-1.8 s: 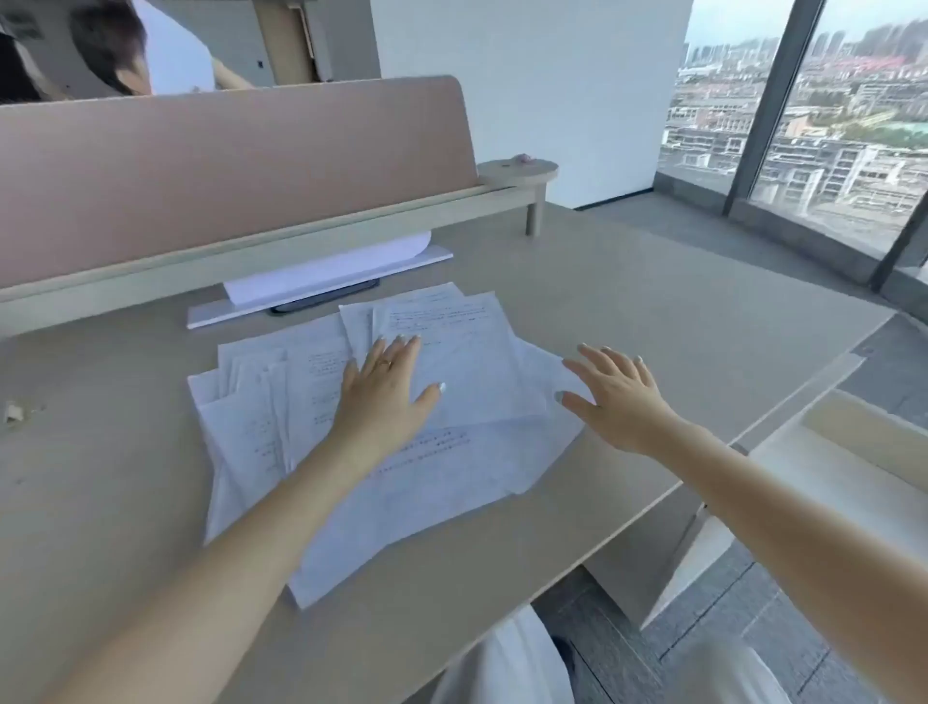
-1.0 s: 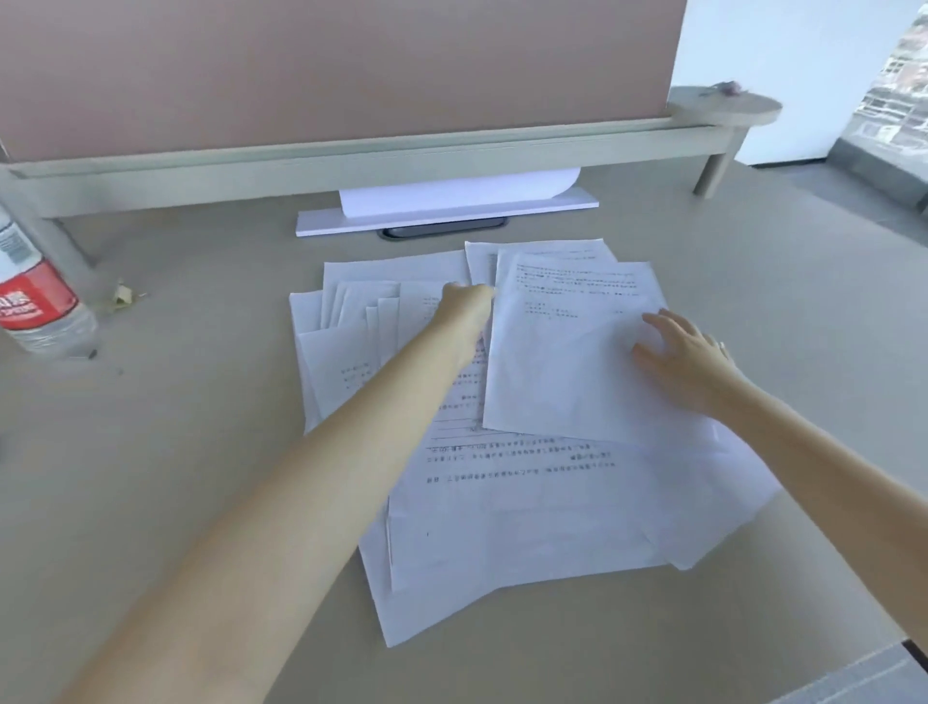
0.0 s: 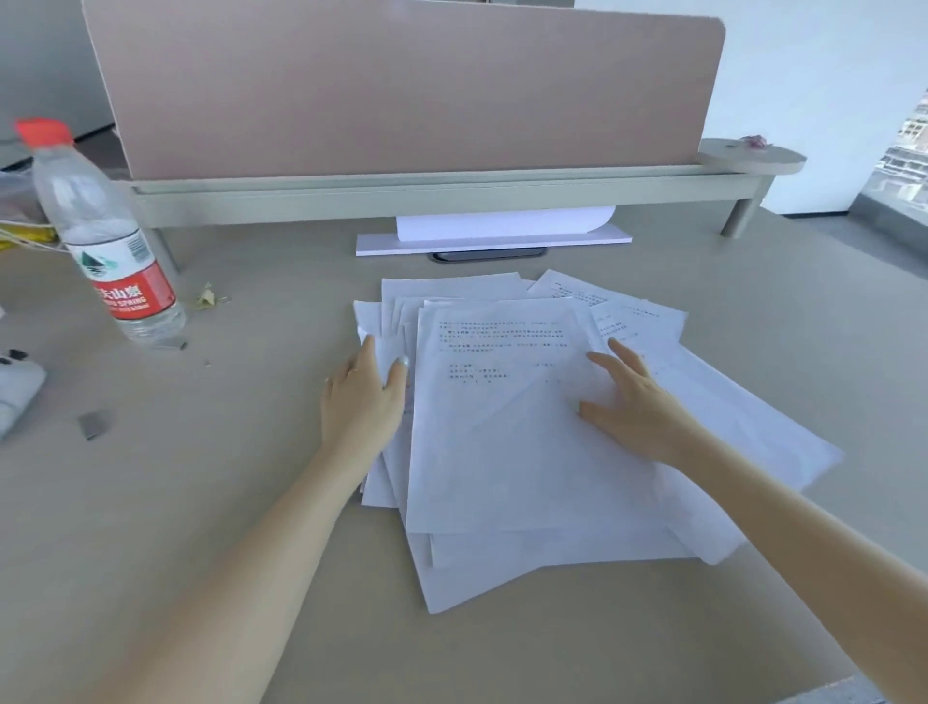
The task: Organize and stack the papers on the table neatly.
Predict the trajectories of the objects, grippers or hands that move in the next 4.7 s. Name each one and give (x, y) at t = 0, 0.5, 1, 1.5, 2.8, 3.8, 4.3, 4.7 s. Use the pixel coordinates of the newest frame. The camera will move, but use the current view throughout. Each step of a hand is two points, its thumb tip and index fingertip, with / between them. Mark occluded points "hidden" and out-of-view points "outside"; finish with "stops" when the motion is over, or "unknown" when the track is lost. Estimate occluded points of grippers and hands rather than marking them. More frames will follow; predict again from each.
stack of white printed papers: (522, 428) (496, 430) (515, 412) (533, 426) (566, 379) (655, 193) (648, 185) (637, 243)
left hand: (398, 362)/(370, 335) (392, 333)/(370, 328) (410, 366)/(418, 348) (422, 362)/(433, 342) (484, 330)/(490, 311) (587, 125)/(589, 123) (557, 117)/(553, 117) (574, 172)/(577, 166)
right hand: (579, 403)/(585, 352) (527, 381)/(529, 340) (641, 346)/(651, 328) (628, 354)/(644, 342) (667, 317)/(695, 301) (698, 174)/(697, 172) (714, 132)/(706, 135) (703, 175)/(690, 176)

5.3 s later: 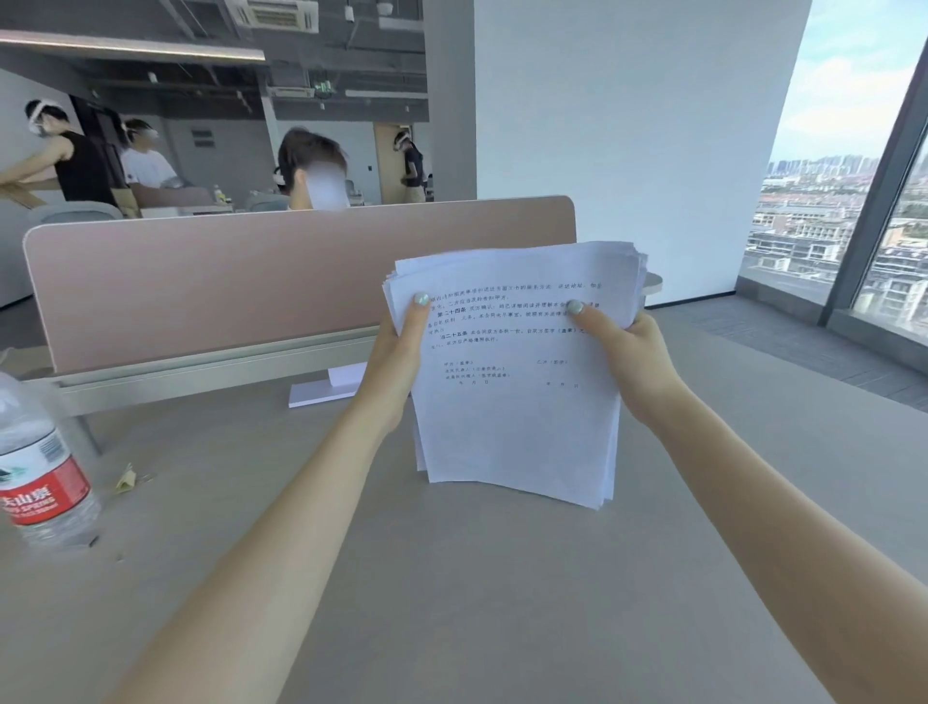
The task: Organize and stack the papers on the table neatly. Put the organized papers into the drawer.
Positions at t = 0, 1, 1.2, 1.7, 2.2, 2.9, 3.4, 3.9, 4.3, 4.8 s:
stack of white printed papers: (516, 370) (526, 391) (548, 355) (608, 384) outside outside outside outside outside outside
left hand: (426, 287)/(438, 281) (470, 409)/(476, 412) (476, 376)/(483, 374) (513, 349)/(523, 372) (840, 438)/(889, 452) outside outside outside outside outside
right hand: (570, 301)/(561, 303) (572, 363)/(565, 366) (616, 325)/(597, 329) (675, 343)/(653, 353) outside outside outside outside outside outside

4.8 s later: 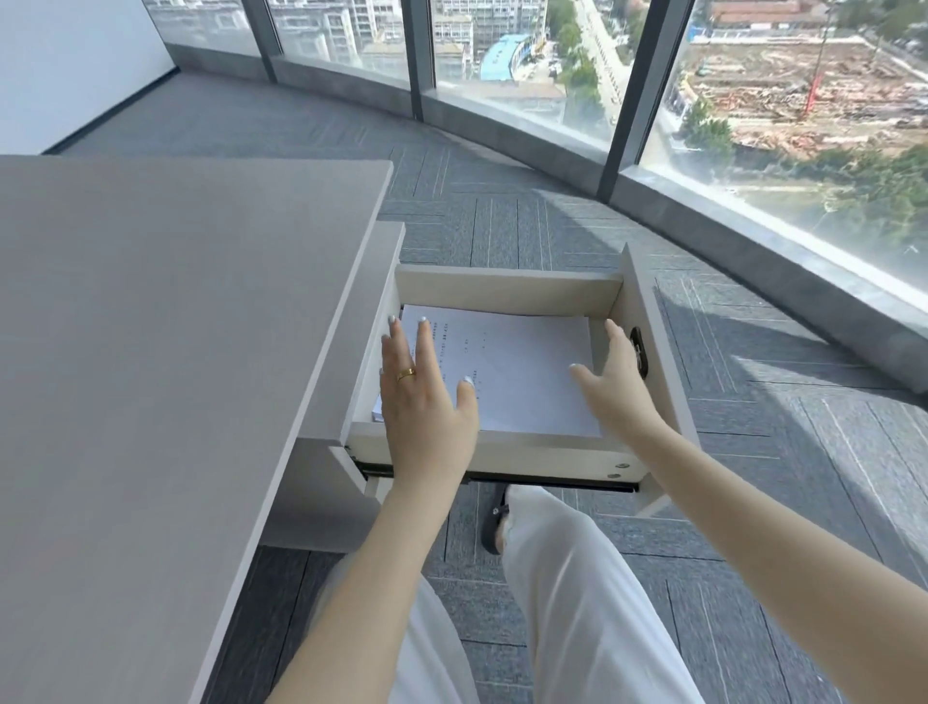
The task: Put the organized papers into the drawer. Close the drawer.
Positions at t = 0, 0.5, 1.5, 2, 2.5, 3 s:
light beige desk drawer: (510, 377) (510, 377) (458, 378) (424, 371) (397, 358) (385, 346)
left hand: (461, 375)/(422, 318) (366, 456)/(337, 386) (376, 475)/(322, 409) (292, 502)/(242, 447) (242, 517)/(228, 464) (258, 519)/(233, 484)
right hand: (576, 365)/(609, 320) (689, 519)/(738, 451) (573, 550)/(602, 461) (500, 534)/(493, 451) (415, 517)/(392, 445) (388, 514)/(357, 449)

